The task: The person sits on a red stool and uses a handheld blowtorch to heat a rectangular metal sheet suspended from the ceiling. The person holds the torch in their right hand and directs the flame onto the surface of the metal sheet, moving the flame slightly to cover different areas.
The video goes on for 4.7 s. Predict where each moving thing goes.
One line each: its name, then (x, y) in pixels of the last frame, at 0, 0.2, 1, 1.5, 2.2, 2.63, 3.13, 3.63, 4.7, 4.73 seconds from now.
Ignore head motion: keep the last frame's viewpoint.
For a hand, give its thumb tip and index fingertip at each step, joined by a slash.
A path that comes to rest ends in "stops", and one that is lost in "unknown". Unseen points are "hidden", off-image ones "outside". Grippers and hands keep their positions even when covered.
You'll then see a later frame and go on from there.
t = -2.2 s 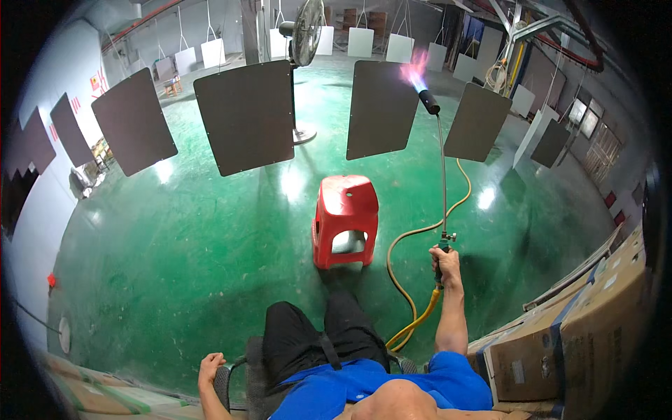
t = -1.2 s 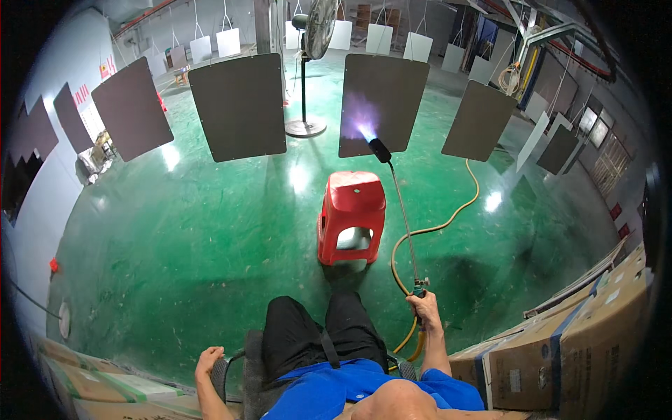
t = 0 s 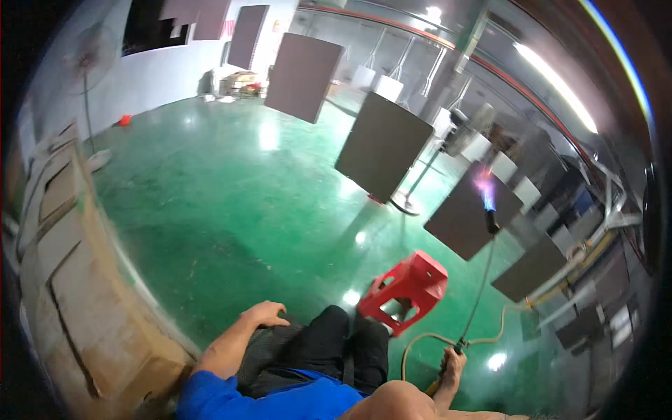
long-wand gas blowtorch: (482, 288) (487, 285) (442, 310) (440, 329) (478, 294) (463, 276) (432, 269) (442, 315) (465, 327) (464, 327)
left hand: (288, 325)/(284, 311) (291, 325)/(286, 311) (278, 319)/(274, 306) (274, 321)/(270, 309) (285, 324)/(281, 309) (281, 326)/(277, 313) (279, 322)/(274, 310) (269, 314)/(265, 304) (257, 314)/(252, 310) (256, 314)/(251, 310)
right hand: (448, 348)/(451, 350) (450, 347)/(452, 348) (420, 363)/(422, 366) (415, 380)/(417, 383) (441, 348)/(443, 349) (433, 338)/(434, 338) (416, 339)/(418, 341) (415, 375)/(418, 376) (426, 375)/(428, 377) (425, 376)/(426, 378)

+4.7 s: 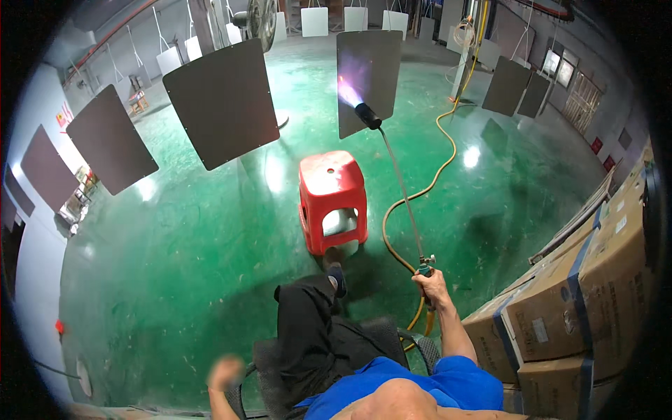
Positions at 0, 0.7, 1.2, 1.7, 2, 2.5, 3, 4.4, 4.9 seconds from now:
long-wand gas blowtorch: (406, 197) (398, 219) (414, 207) (425, 175) (426, 160) (397, 166) (382, 200) (358, 195) (379, 192)
right hand: (414, 276)/(417, 276) (410, 284)/(413, 285) (415, 265)/(420, 268) (425, 238)/(428, 239) (426, 228)/(429, 229) (412, 253)/(415, 252) (405, 275)/(408, 274) (389, 273)/(391, 270) (392, 257)/(396, 258)

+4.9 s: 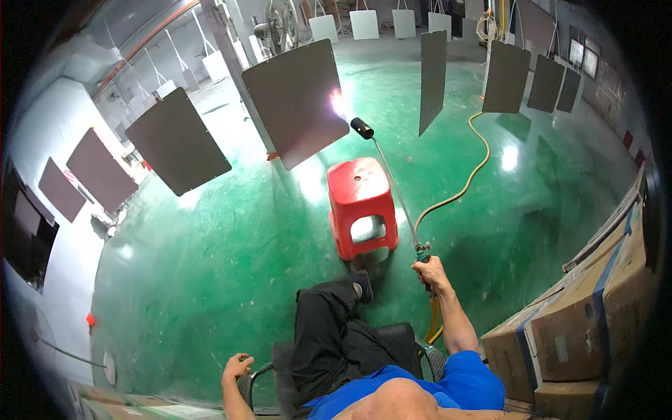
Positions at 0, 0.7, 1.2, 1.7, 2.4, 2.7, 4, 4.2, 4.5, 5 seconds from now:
long-wand gas blowtorch: (401, 199) (358, 162) (345, 189) (340, 213) (364, 212) (371, 207) (419, 184) (416, 197) (412, 215) (414, 219)
right hand: (414, 265)/(417, 267) (391, 244)/(395, 240) (395, 267)/(398, 265) (392, 281)/(396, 279) (402, 278)/(406, 277) (408, 276)/(413, 275) (435, 278)/(437, 277) (433, 288)/(436, 287) (431, 297)/(434, 296) (430, 290)/(433, 290)

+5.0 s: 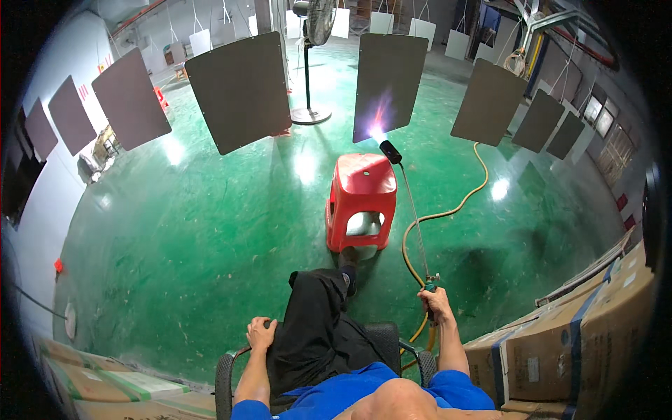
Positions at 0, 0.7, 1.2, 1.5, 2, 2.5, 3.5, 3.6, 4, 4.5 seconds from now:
long-wand gas blowtorch: (418, 223) (434, 197) (448, 163) (440, 162) (413, 197) (407, 205) (383, 157) (377, 156) (361, 168) (366, 201)
left hand: (275, 323)/(268, 321) (275, 320)/(269, 321) (275, 320)/(270, 320) (275, 320)/(269, 320) (275, 321)/(268, 321) (274, 321)/(268, 321) (279, 325)/(269, 318) (280, 326)/(269, 319) (257, 323)/(248, 310) (243, 333)/(234, 326)
right hand: (420, 293)/(423, 294) (433, 260)/(437, 264) (445, 232)/(448, 233) (440, 241)/(443, 241) (425, 280)/(427, 280) (416, 277)/(418, 279) (399, 246)/(402, 242) (396, 245)/(399, 241) (393, 259)/(397, 256) (400, 280)/(404, 278)

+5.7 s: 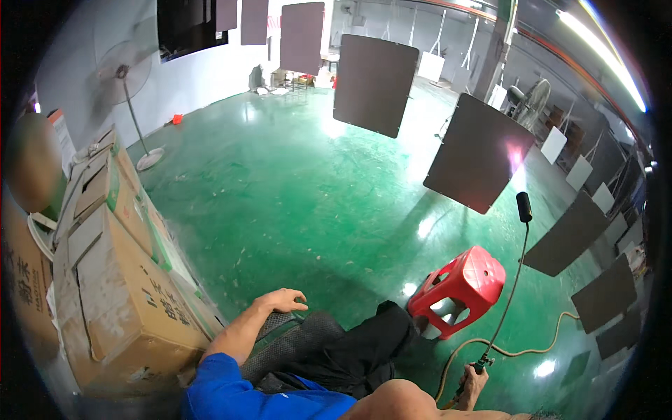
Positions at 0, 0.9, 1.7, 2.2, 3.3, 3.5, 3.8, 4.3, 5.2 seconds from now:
long-wand gas blowtorch: (512, 292) (537, 306) (519, 317) (533, 301) (486, 332) (493, 335) (507, 333) (533, 310) (511, 328)
right hand: (469, 364)/(471, 365) (479, 371)/(481, 373) (466, 387)/(468, 388) (470, 378)/(472, 379) (445, 391)/(445, 393) (448, 391)/(449, 393) (455, 392)/(456, 394) (470, 380)/(472, 381) (462, 391)/(464, 391)

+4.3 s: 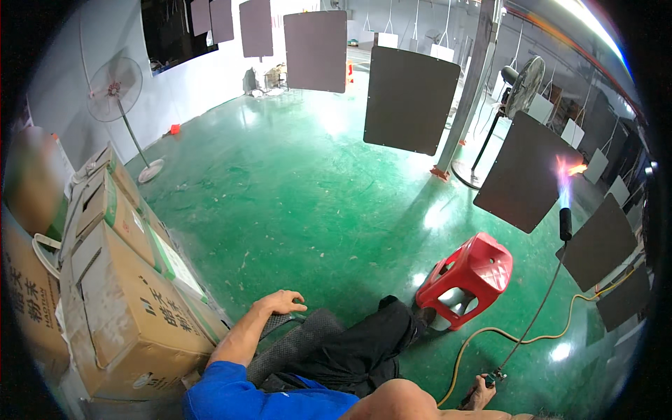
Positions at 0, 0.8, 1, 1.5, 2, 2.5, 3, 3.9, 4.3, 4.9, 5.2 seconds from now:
long-wand gas blowtorch: (544, 300) (522, 320) (527, 311) (541, 290) (513, 279) (515, 284) (520, 246) (458, 268) (476, 280) (505, 254) (504, 222)
right hand: (480, 376)/(482, 377) (473, 386)/(475, 386) (476, 382)/(478, 383) (485, 367)/(488, 367) (466, 367)/(470, 367) (475, 359)/(477, 359) (482, 331)/(484, 332) (450, 346)/(455, 346) (458, 351)/(462, 352) (477, 332)/(480, 334) (478, 310)/(482, 313)

